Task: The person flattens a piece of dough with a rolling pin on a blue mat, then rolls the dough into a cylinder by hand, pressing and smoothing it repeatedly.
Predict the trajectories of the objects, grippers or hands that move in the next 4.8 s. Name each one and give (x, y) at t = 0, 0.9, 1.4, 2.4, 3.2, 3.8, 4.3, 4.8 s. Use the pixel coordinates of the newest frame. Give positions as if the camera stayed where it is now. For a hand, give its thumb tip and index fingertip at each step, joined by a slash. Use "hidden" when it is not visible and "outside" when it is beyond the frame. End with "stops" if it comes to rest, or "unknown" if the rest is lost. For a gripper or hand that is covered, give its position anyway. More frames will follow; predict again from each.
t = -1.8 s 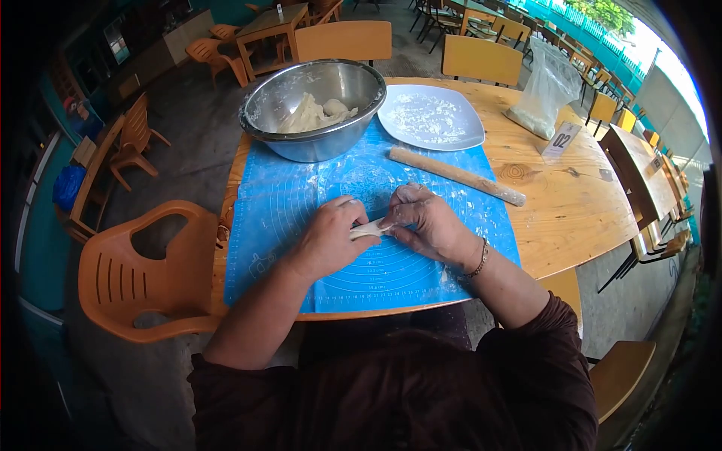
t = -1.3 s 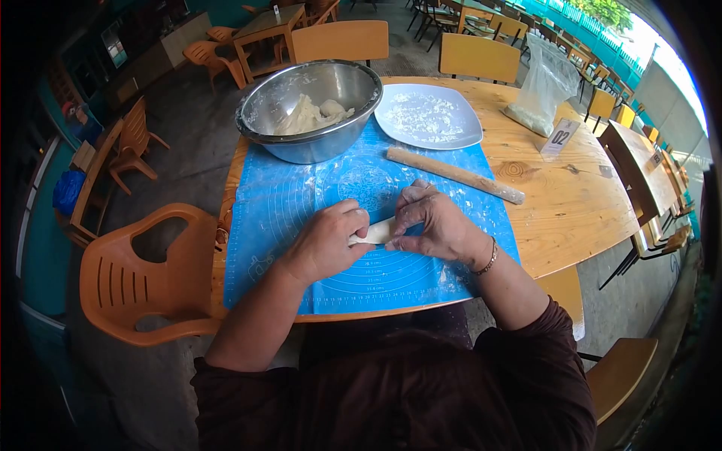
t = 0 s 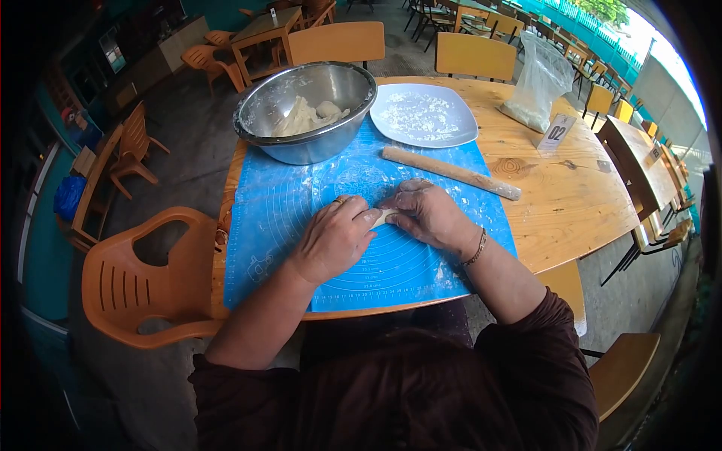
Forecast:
small roll of white dough: (381, 216) hidden hidden hidden (373, 204) (385, 207) (374, 220) (374, 218)
left hand: (373, 231)/(379, 213) (358, 205)/(353, 204) (397, 229)/(362, 178) (402, 225)/(357, 176) (403, 243)/(379, 185) (368, 220)/(364, 194) (361, 230)/(362, 209) (354, 233)/(352, 215)
right hand: (393, 222)/(383, 207) (363, 227)/(361, 191) (368, 231)/(359, 189) (383, 218)/(369, 181) (400, 215)/(390, 186) (419, 187)/(411, 172) (392, 228)/(382, 210) (404, 219)/(398, 208)

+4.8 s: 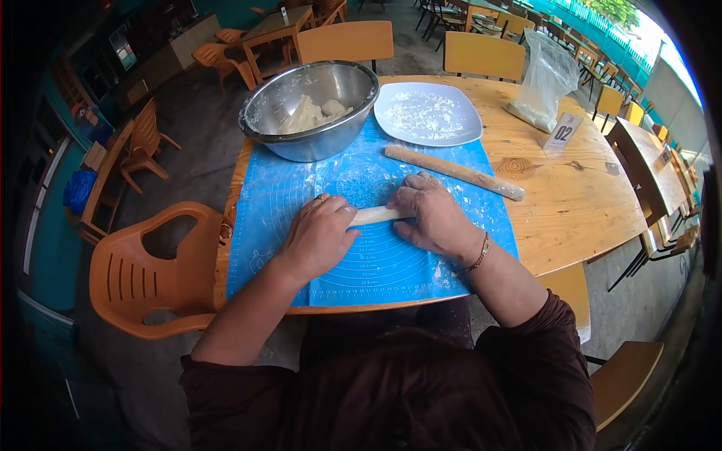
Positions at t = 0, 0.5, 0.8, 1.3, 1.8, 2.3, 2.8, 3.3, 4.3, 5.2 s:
small roll of white dough: (373, 215) (364, 234) (363, 223) (359, 241) (370, 238) (357, 244) (361, 234) (366, 223) hidden (379, 211)
left hand: (353, 229)/(352, 212) (371, 265)/(349, 214) (368, 239)/(342, 193) (348, 252)/(350, 228) (358, 240)/(360, 224) (358, 253)/(357, 236) (372, 267)/(364, 221) (388, 286)/(356, 214) (385, 269)/(355, 205) (368, 225)/(369, 206)
right hand: (403, 217)/(398, 206) (379, 256)/(372, 214) (377, 239)/(370, 196) (386, 248)/(374, 229) (382, 244)/(380, 238) (377, 254)/(364, 229) (389, 253)/(377, 211) (381, 259)/(376, 210) (377, 245)/(371, 201) (403, 221)/(399, 208)

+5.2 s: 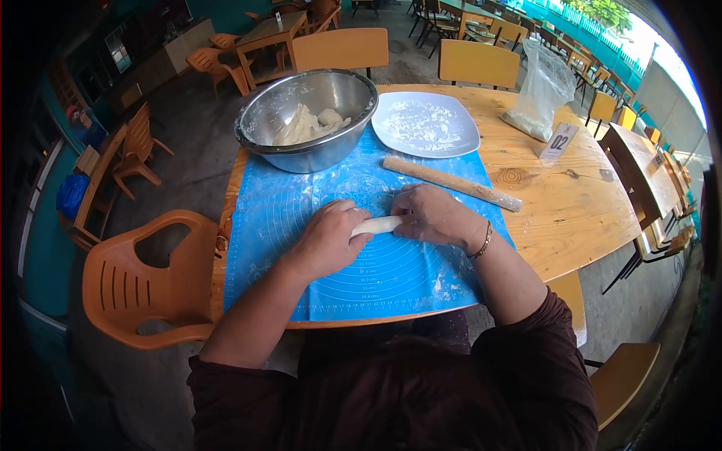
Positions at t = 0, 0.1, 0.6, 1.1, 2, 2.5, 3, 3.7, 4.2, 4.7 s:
small roll of white dough: (378, 224) (378, 224) (366, 220) (368, 221) (372, 222) (378, 227) (367, 219) (374, 216) (372, 215) (362, 231)
left hand: (368, 238)/(368, 219) (370, 238)/(370, 220) (359, 233)/(357, 207) (373, 234)/(359, 193) (362, 236)/(359, 206) (361, 238)/(365, 221) (362, 232)/(364, 210) (354, 213)/(352, 201) (353, 238)/(347, 202) (338, 244)/(339, 228)
right hand: (403, 234)/(399, 221) (405, 229)/(399, 216) (367, 238)/(374, 190) (374, 243)/(373, 192) (384, 228)/(376, 186) (406, 231)/(397, 215) (383, 229)/(371, 204) (397, 205)/(394, 196) (406, 215)/(398, 191) (398, 243)/(385, 223)

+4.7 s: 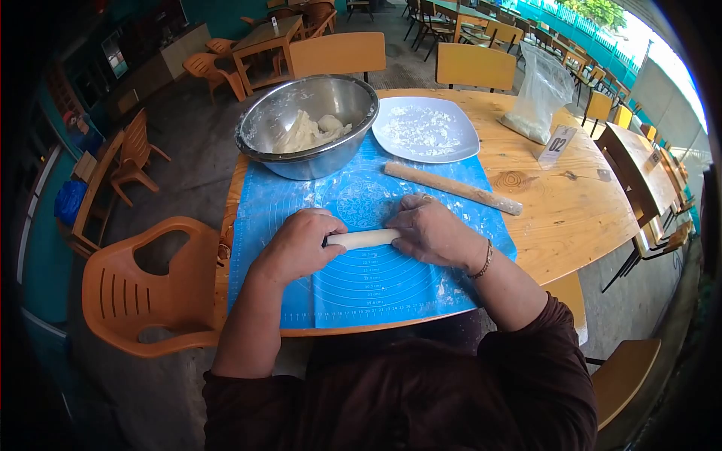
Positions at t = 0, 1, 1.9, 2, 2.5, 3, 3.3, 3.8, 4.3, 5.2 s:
small roll of white dough: (365, 238) (373, 242) (376, 246) (375, 250) (374, 246) (378, 240) (376, 246) (373, 248) (371, 241) (368, 228)
left hand: (342, 251)/(342, 235) (356, 261)/(360, 238) (361, 264)/(364, 243) (355, 266)/(358, 249) (375, 253)/(368, 217) (353, 258)/(353, 239) (371, 262)/(369, 244) (347, 261)/(349, 247) (366, 249)/(367, 227) (354, 234)/(354, 221)
right hand: (401, 249)/(388, 230) (401, 250)/(395, 237) (407, 247)/(399, 235) (409, 247)/(401, 238) (382, 250)/(374, 232) (411, 246)/(406, 229) (393, 257)/(391, 236) (414, 248)/(410, 236) (380, 241)/(371, 219) (387, 233)/(377, 216)

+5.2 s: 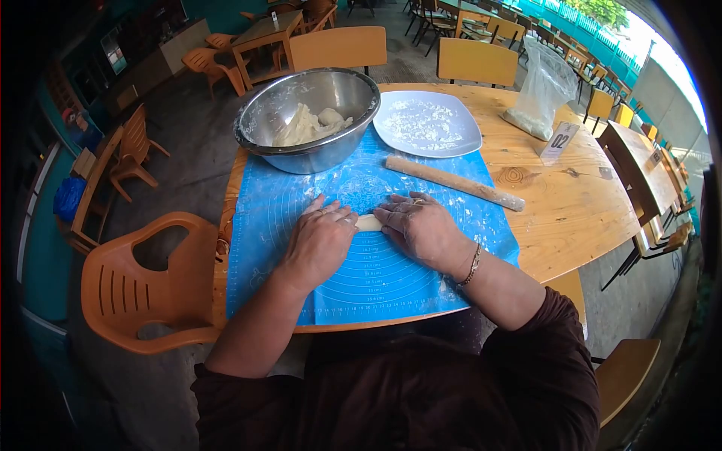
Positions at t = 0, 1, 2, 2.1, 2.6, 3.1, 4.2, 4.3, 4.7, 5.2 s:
left hand: (354, 229)/(355, 216) (359, 239)/(357, 225) (369, 235)/(358, 197) (367, 241)/(361, 209) (357, 241)/(354, 223) (352, 246)/(352, 229) (353, 247)/(359, 226) (355, 243)/(362, 222) (357, 242)/(360, 221) (355, 231)/(358, 211)
right hand: (389, 229)/(378, 211) (394, 232)/(386, 219) (394, 229)/(382, 202) (392, 230)/(381, 205) (407, 234)/(396, 216) (401, 241)/(395, 225) (402, 242)/(393, 224) (399, 238)/(390, 220) (400, 239)/(391, 221) (404, 229)/(399, 217)

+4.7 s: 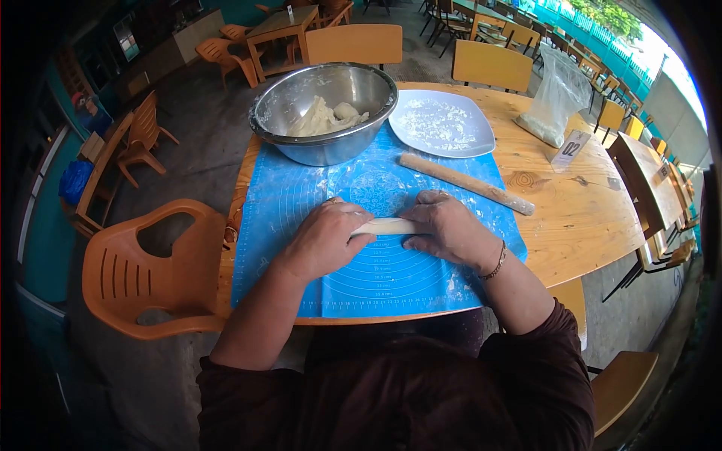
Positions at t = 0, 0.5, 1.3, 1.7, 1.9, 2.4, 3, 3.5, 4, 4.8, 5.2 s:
small roll of white dough: (389, 225) (390, 224) (388, 223) (387, 232) (385, 236) (385, 233) (388, 228) (387, 233) (387, 234) (394, 244) (393, 244)
left hand: (369, 237)/(373, 216) (367, 226)/(371, 206) (367, 236)/(371, 220) (372, 247)/(376, 226) (374, 238)/(376, 216) (371, 247)/(375, 225) (367, 238)/(373, 220) (376, 246)/(380, 228) (380, 246)/(387, 226) (389, 254)/(385, 243) (387, 255)/(377, 251)
right hand: (412, 236)/(404, 218) (416, 226)/(412, 214) (413, 232)/(406, 214) (412, 239)/(406, 223) (409, 243)/(403, 226) (409, 245)/(403, 228) (415, 228)/(413, 221) (413, 238)/(403, 224) (409, 241)/(400, 227) (399, 260)/(400, 252) (401, 257)/(404, 247)

